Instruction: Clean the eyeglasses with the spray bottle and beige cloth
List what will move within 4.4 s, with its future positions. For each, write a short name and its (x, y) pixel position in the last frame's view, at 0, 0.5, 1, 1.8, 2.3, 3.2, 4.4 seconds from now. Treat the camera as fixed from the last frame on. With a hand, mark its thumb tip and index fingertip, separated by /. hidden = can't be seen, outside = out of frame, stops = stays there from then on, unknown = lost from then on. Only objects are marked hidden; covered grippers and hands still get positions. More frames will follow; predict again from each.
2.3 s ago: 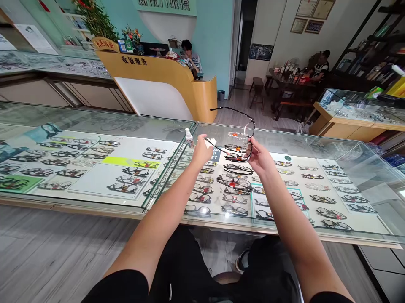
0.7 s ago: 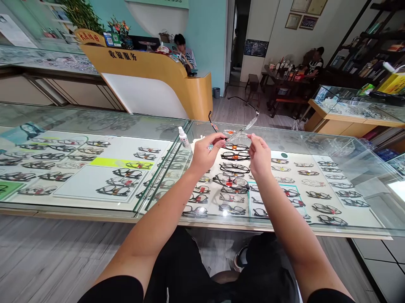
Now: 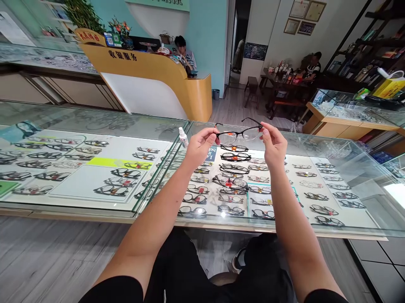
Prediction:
black-framed eyeglasses: (239, 134) (242, 131) hidden hidden hidden (316, 107) (235, 143)
left hand: (218, 135)/(219, 135) (208, 123)/(213, 123) unknown
right hand: (264, 129)/(260, 125) (279, 125)/(272, 124) unknown

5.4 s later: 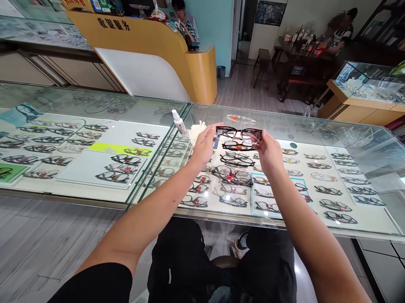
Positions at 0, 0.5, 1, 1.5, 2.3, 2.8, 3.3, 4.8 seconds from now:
black-framed eyeglasses: (239, 134) (239, 137) (240, 153) (241, 140) (245, 117) (241, 126) stops
clear-framed eyeglasses: (240, 119) (240, 119) (240, 119) (240, 119) (240, 119) (240, 119) (240, 119) (241, 133)
left hand: (215, 124)/(225, 126) (217, 124)/(228, 132) (228, 131)/(234, 144) (231, 139)/(230, 142) (239, 119)/(238, 120) (241, 127)/(240, 125) (239, 119)/(241, 115) (242, 144)/(236, 144)
right hand: (262, 128)/(253, 132) (263, 130)/(254, 132) (240, 152)/(240, 155) (244, 140)/(245, 145) (277, 124)/(283, 146) (295, 120)/(273, 144) (280, 120)/(265, 141) (242, 147)/(249, 141)

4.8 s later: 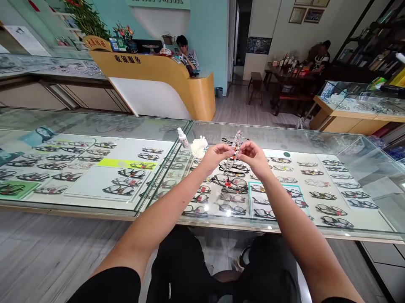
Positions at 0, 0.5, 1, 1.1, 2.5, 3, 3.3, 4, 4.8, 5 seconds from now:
clear-framed eyeglasses: (237, 145) (238, 145) (236, 142) (236, 142) (219, 134) (236, 144) (237, 146) (248, 145) (241, 145) (240, 146)
small white spray bottle: (183, 138) (183, 138) (183, 138) (183, 138) (183, 138) (183, 138) (183, 138) (193, 141) (207, 145) (208, 145)
left hand: (236, 152)/(232, 153) (233, 150)/(232, 152) (228, 147)/(224, 151) (230, 148)/(225, 152) (217, 135)/(216, 136) (235, 151)/(234, 150) (236, 152)/(236, 153) unknown
right hand: (235, 155)/(241, 150) (241, 156)/(247, 149) (254, 144)/(260, 143) (256, 143)/(261, 143) (253, 146)/(259, 143) (228, 158)/(230, 150) (230, 157)/(230, 150) (240, 150)/(235, 144) (237, 152)/(230, 155) (236, 152)/(229, 156)

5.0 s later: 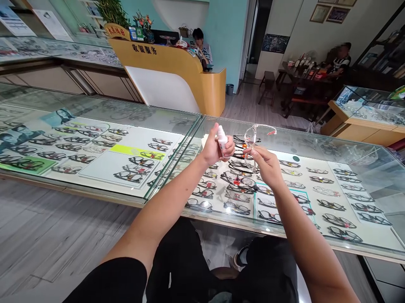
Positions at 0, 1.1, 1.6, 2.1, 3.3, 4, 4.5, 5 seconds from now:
clear-framed eyeglasses: (252, 145) (258, 142) (257, 141) (269, 139) (271, 138) (278, 136) stops
small white spray bottle: (223, 141) (240, 152) (241, 154) (195, 125) (195, 131) stops
beige cleaning cloth: (206, 141) (206, 141) (206, 141) (206, 141) (210, 141) (245, 145) (255, 150) (257, 158)
left hand: (219, 121)/(226, 148) (248, 151)/(237, 162) (249, 150)/(239, 161) (203, 128)/(200, 127) (216, 151)/(212, 147) (241, 141)/(237, 144) (254, 152)/(249, 153) (254, 158)/(246, 162)
right hand: (251, 151)/(243, 154) (261, 145)/(249, 145) (260, 145)/(248, 146) (273, 140)/(260, 139) (275, 139)/(265, 138) (282, 136)/(271, 135) stops

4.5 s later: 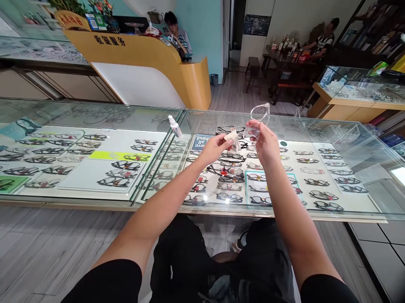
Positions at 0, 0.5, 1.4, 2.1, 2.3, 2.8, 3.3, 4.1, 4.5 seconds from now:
clear-framed eyeglasses: (256, 123) (255, 124) (243, 129) (232, 134) (228, 137) (224, 140) (226, 140) (226, 143) (224, 144)
beige cleaning cloth: (231, 139) (236, 146) (200, 129) (199, 130) (204, 131) (211, 133) (217, 135) (222, 133) (220, 137)
left hand: (235, 141)/(232, 143) (237, 148)/(231, 153) (206, 121)/(209, 125) (208, 122)/(209, 137) (211, 125)/(213, 141) (222, 131)/(212, 136) (221, 131)/(217, 142) (223, 137)/(226, 138) (219, 130)/(219, 139)
right hand: (259, 122)/(249, 123) (259, 122)/(249, 123) (246, 128)/(237, 132) (235, 138)/(226, 142) (231, 141)/(222, 147) (225, 147)/(217, 153) (224, 147)/(216, 155) (225, 147)/(216, 152) (220, 151)/(214, 156)

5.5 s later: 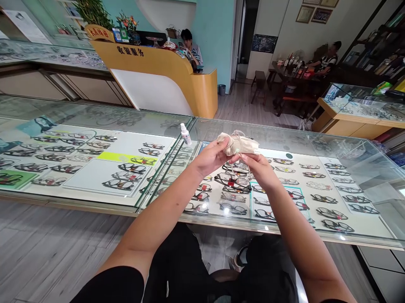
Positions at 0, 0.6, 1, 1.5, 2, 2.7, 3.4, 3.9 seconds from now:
clear-framed eyeglasses: (238, 154) (239, 155) (237, 156) (237, 155) (247, 148) (254, 160) (239, 146) (214, 124)
beige cleaning cloth: (239, 145) (242, 147) (239, 150) (238, 148) (231, 139) (241, 134) (232, 134) (229, 137)
left hand: (232, 137)/(235, 148) (236, 146)/(240, 149) (235, 137)/(234, 149) (237, 148)/(237, 144) (223, 132)/(227, 133) (240, 154)/(245, 140) (230, 143)/(232, 134) (228, 135)/(224, 134)
right hand: (240, 156)/(231, 163) (240, 158)/(230, 163) (233, 162)/(227, 159) (235, 160)/(229, 158) (247, 150)/(238, 153) (255, 148)/(245, 154) (246, 153)/(243, 161) (240, 168)/(238, 170)

